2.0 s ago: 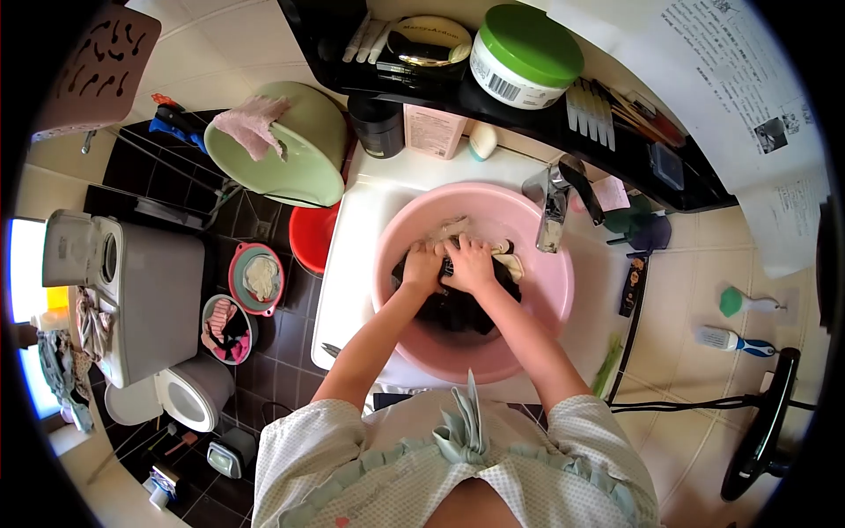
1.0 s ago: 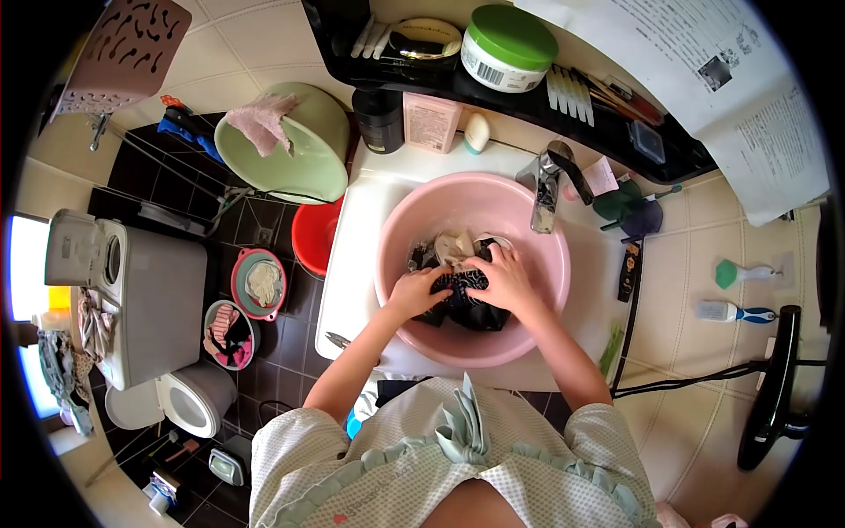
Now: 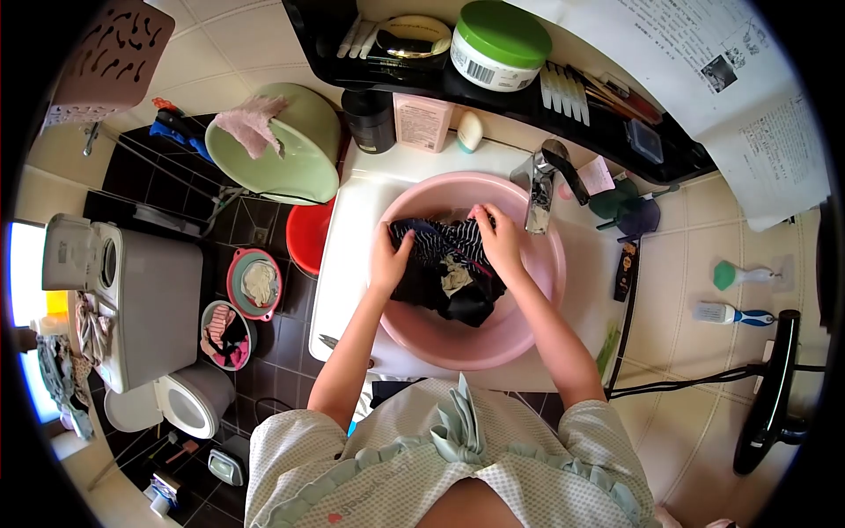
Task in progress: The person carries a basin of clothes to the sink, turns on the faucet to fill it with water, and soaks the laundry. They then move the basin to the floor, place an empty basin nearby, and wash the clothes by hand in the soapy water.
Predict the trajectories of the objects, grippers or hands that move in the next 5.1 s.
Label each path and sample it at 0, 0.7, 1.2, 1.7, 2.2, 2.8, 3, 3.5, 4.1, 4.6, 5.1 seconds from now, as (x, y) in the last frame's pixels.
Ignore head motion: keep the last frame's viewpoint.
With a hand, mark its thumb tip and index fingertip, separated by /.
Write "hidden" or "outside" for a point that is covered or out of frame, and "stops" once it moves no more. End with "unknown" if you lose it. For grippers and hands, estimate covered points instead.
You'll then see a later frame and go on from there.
bunch of dark striped and beige clothes: (446, 267) (450, 286) (452, 282) (451, 280) (449, 287) (446, 277) (440, 278) (446, 272) (453, 282) stops
left hand: (408, 233)/(397, 226) (430, 265)/(424, 235) (430, 268)/(436, 239) (435, 282)/(431, 239) (433, 270)/(422, 259) (446, 288)/(445, 256) (426, 317)/(440, 286) (440, 275)/(427, 228) (433, 263)/(424, 255) (435, 290)/(425, 245) (433, 269)/(424, 240)
right hand: (477, 207)/(473, 212) (452, 253)/(441, 234) (457, 263)/(460, 245) (455, 271)/(447, 239) (448, 254)/(444, 245) (468, 284)/(465, 262) (464, 311)/(464, 288) (456, 241)/(459, 219) (443, 233)/(450, 227) (446, 279)/(441, 244) (450, 257)/(442, 233)

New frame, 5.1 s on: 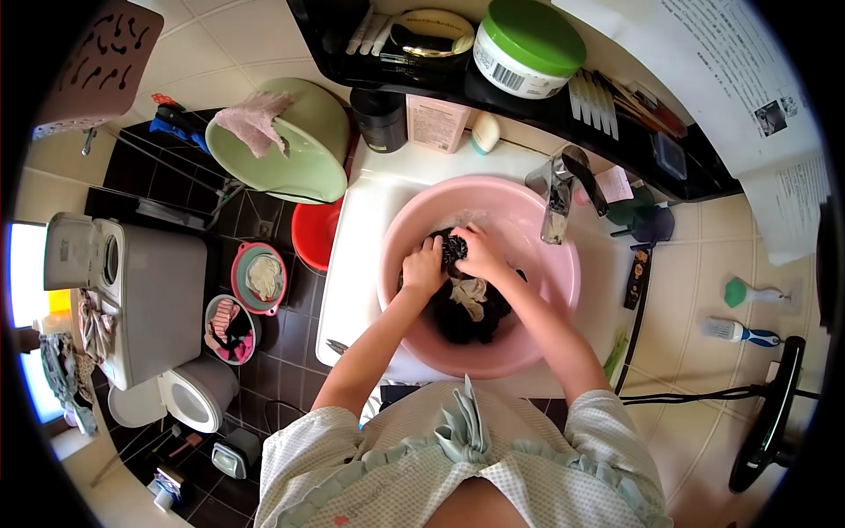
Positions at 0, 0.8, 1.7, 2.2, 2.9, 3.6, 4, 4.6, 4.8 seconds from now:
bunch of dark striped and beige clothes: (462, 288) (462, 286) (461, 288) (469, 280) (458, 269) (458, 287) (457, 272) (463, 285) (461, 290)
left hand: (444, 273)/(435, 243) (443, 263)/(441, 240) (445, 257)/(446, 241) (460, 285)/(460, 260) (444, 254)/(431, 222) (438, 266)/(436, 250) (449, 269)/(441, 240) (444, 278)/(434, 240) (439, 273)/(435, 259)
right hand: (461, 262)/(454, 237) (465, 250)/(457, 231) (466, 244)/(458, 229) (489, 279)/(479, 266) (479, 255)/(467, 229) (462, 243)/(452, 230) (475, 258)/(461, 235) (469, 264)/(449, 236) (463, 253)/(448, 236)

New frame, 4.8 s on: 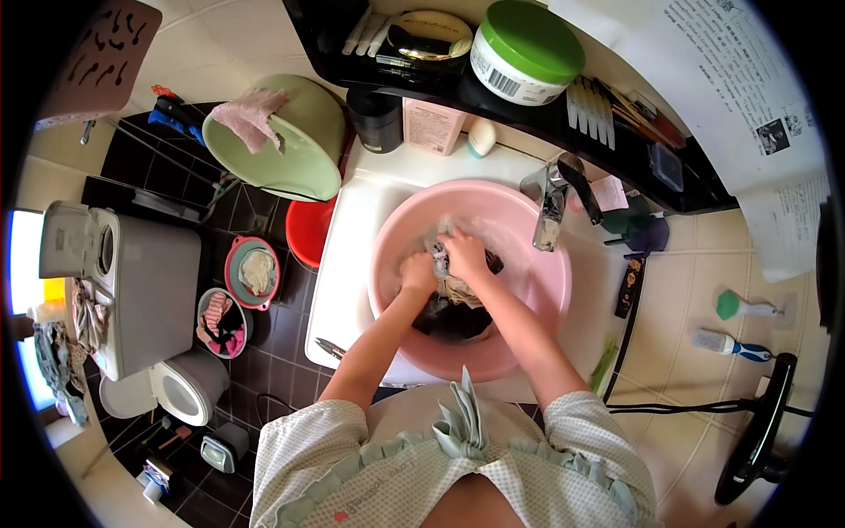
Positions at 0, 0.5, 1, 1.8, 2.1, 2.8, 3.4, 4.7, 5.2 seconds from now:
left hand: (431, 275)/(426, 261) (433, 276)/(429, 244) (424, 306)/(437, 280) (405, 312)/(423, 289) (420, 311)/(440, 275) (440, 298)/(435, 261) (439, 299)/(432, 241) (439, 293)/(432, 245) (437, 261)/(437, 238)
right hand: (455, 255)/(440, 238) (466, 267)/(466, 237) (464, 312)/(465, 301) (470, 353)/(466, 332) (452, 334)/(449, 291) (463, 297)/(466, 269) (468, 298)/(454, 257) (460, 292)/(445, 253) (455, 257)/(454, 234)

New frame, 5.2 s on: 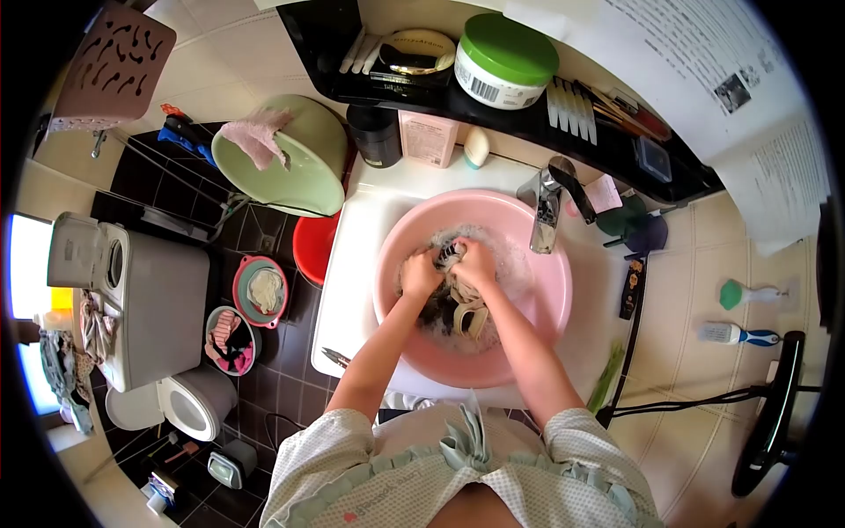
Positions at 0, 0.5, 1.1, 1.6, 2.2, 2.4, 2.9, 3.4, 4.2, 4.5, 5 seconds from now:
pink plastic basin: (473, 288) (473, 288) (473, 288) (473, 288) (473, 288) (473, 288) (473, 288) (473, 288) (477, 290) (480, 304) (424, 354)
bunch of dark striped and beige clothes: (452, 290) (451, 292) (453, 295) (449, 289) (456, 279) (449, 279) (447, 291) (456, 298) (458, 294) (459, 315) (418, 359)
left hand: (439, 270)/(438, 248) (447, 315)/(438, 263) (444, 299)/(430, 257) (456, 293)/(439, 259) (445, 324)/(435, 271) (446, 313)/(434, 270) (435, 308)/(434, 286) (430, 313)/(438, 298) (389, 265)/(382, 274) (374, 283)/(379, 297) (308, 381)/(323, 388)
right hand: (456, 266)/(455, 244) (479, 293)/(457, 271) (458, 270)/(447, 252) (468, 284)/(459, 259) (468, 299)/(446, 270) (463, 278)/(454, 257) (474, 304)/(462, 278) (465, 339)/(456, 322) (558, 313)/(573, 298) (576, 304)/(579, 284) (528, 311)/(524, 286)

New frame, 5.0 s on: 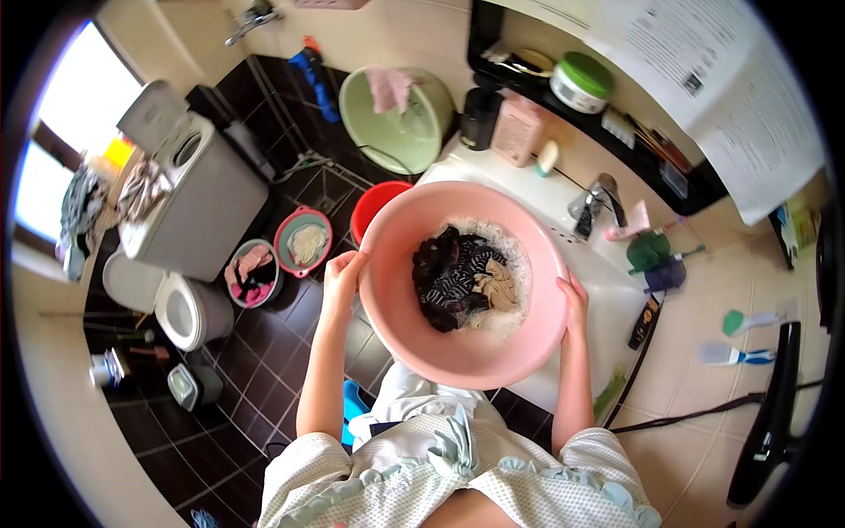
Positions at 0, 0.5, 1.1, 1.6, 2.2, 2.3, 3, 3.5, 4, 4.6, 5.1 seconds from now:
pink plastic basin: (463, 284) (326, 287) (234, 310) (258, 318) (295, 329) (300, 329) (314, 326) stops
bunch of dark striped and beige clothes: (461, 277) (347, 273) (249, 303) (268, 313) (297, 324) (302, 325) (313, 320) (300, 318) stops
left hand: (365, 248)/(372, 265) (211, 294)/(224, 304) (166, 338)/(175, 350) (203, 351)/(210, 354) (261, 362)/(257, 359) (269, 361)/(265, 358) (289, 354)/(285, 351) (279, 336)/(270, 335) (252, 288)/(254, 280) (285, 247)/(292, 244) (357, 105)/(357, 93)
right hand: (559, 280)/(558, 265) (405, 245)/(414, 220) (245, 269)/(249, 246) (259, 277)/(260, 258) (294, 295)/(298, 290) (299, 296)/(303, 292) (310, 297)/(313, 292) (295, 295)/(293, 290) (272, 267)/(270, 261) (318, 219)/(320, 211) (394, 105)/(411, 96)

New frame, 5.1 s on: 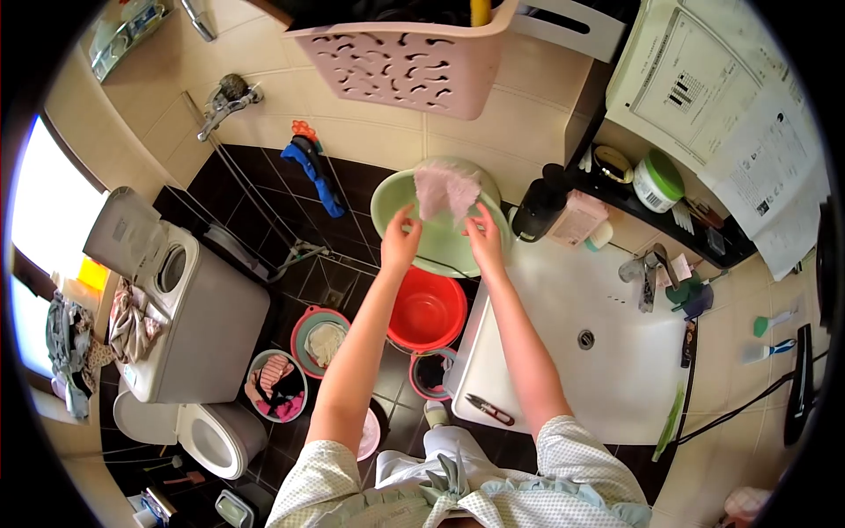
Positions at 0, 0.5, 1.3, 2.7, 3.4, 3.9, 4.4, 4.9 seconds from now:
light green plastic basin: (441, 222) (441, 222) (441, 222) (287, 352) (278, 475) (306, 482) (318, 484) (320, 481)
small pink cloth: (446, 190) (469, 220) (499, 292) (499, 292) hidden hidden hidden hidden
left hand: (418, 224)/(410, 206) (440, 223)/(433, 219) (463, 267)/(461, 250) (269, 416)/(266, 409) (281, 517)/(276, 515) (320, 511)/(316, 513) (336, 507)/(334, 509) (336, 501)/(334, 510)
right hand: (465, 219)/(474, 203) (503, 237)/(509, 235) (506, 245)/(518, 239) (308, 348)/(318, 357) (277, 457)/(286, 459) (299, 459)/(304, 457) (307, 463)/(310, 460) (308, 455)/(304, 454)

